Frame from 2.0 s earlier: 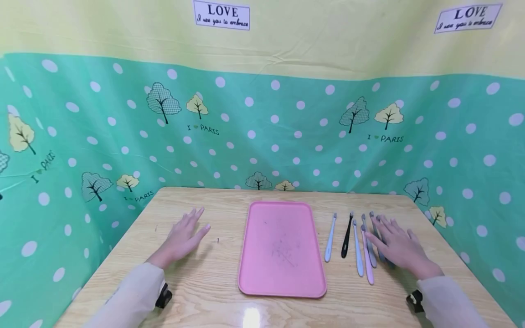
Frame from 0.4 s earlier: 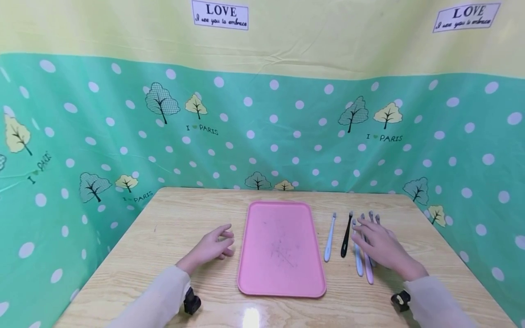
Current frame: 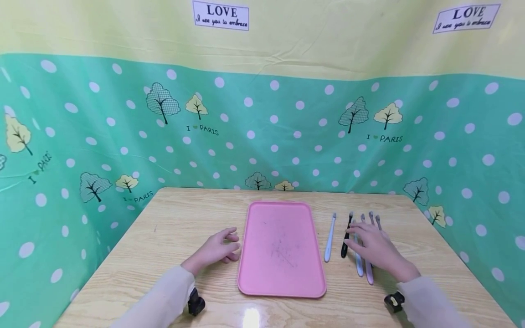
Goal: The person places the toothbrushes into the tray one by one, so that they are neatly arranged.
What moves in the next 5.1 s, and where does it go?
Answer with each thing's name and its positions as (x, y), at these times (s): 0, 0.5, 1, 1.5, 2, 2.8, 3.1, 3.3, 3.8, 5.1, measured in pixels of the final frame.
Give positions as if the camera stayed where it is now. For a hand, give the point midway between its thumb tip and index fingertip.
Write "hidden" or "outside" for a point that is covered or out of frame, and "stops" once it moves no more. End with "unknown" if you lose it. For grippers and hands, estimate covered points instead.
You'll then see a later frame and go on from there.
light blue toothbrush: (331, 238) (331, 238) (331, 238) (330, 238) (324, 235) (327, 237) (327, 235) (326, 233) (313, 231) (270, 238)
right hand: (344, 238) (334, 244) (329, 242) (327, 243) (325, 244) (328, 248) (327, 247) (325, 245) (312, 242) (266, 252)

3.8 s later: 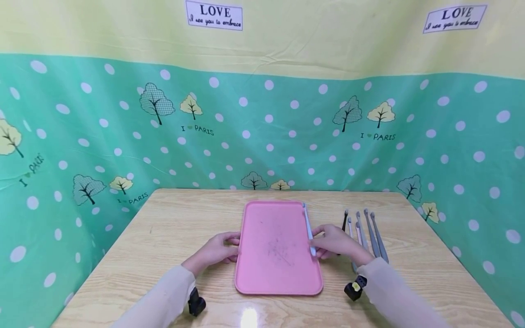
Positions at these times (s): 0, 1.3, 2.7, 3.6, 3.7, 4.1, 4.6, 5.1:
light blue toothbrush: (308, 230) (266, 237) (248, 240) stops
right hand: (308, 240) (262, 251) (243, 255) (243, 251) (243, 251) (244, 250) (250, 248) (258, 246)

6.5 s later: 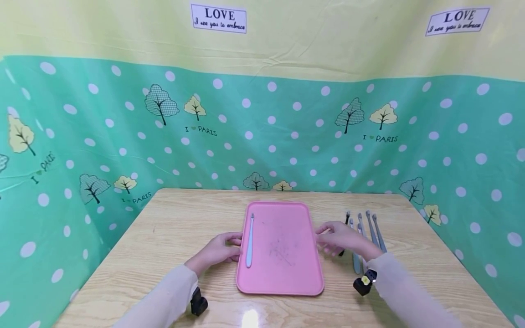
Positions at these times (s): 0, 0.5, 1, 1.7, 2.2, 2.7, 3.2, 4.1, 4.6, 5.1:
black toothbrush: (347, 220) (347, 220) (343, 233) (342, 233) (341, 232) (340, 233) (337, 232) (330, 229) (320, 228) (308, 229)
right hand: (314, 237) (334, 236) (340, 238) (340, 239) (339, 238) (339, 238) (334, 242) (331, 239) (321, 236) (307, 238)

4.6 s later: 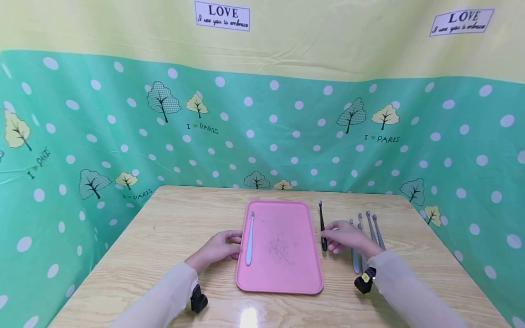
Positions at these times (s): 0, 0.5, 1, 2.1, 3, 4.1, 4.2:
black toothbrush: (322, 226) (310, 227) (292, 231) (265, 239) (259, 239) stops
right hand: (321, 235) (307, 237) (291, 243) (262, 253) (255, 253) stops

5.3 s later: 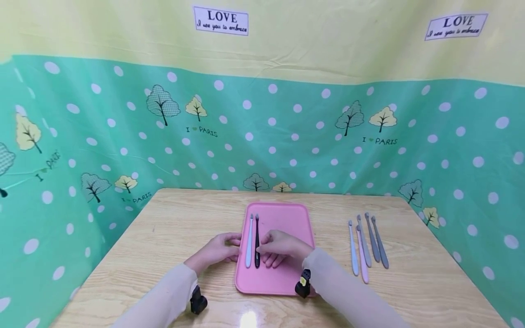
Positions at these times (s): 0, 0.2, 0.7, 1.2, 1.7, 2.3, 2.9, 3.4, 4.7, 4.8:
right hand: (256, 252) (259, 251) (269, 249) (284, 247) (303, 247) (327, 248) (350, 250) (354, 254) (347, 260) (347, 261)

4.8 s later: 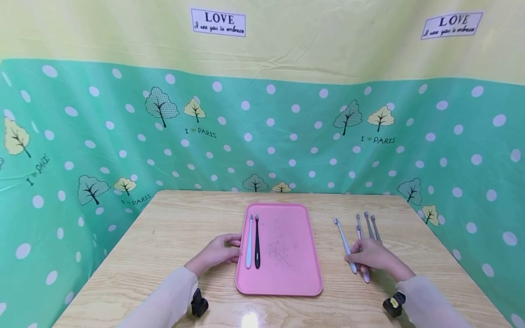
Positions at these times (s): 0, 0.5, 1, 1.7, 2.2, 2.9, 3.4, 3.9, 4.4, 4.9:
light blue toothbrush: (345, 245) (343, 242) (334, 238) (315, 235) (298, 233) (280, 239) (271, 241) (267, 241) stops
right hand: (347, 260) (344, 257) (334, 253) (314, 249) (299, 250) (278, 257) (269, 258) (266, 258) (262, 258) (262, 255)

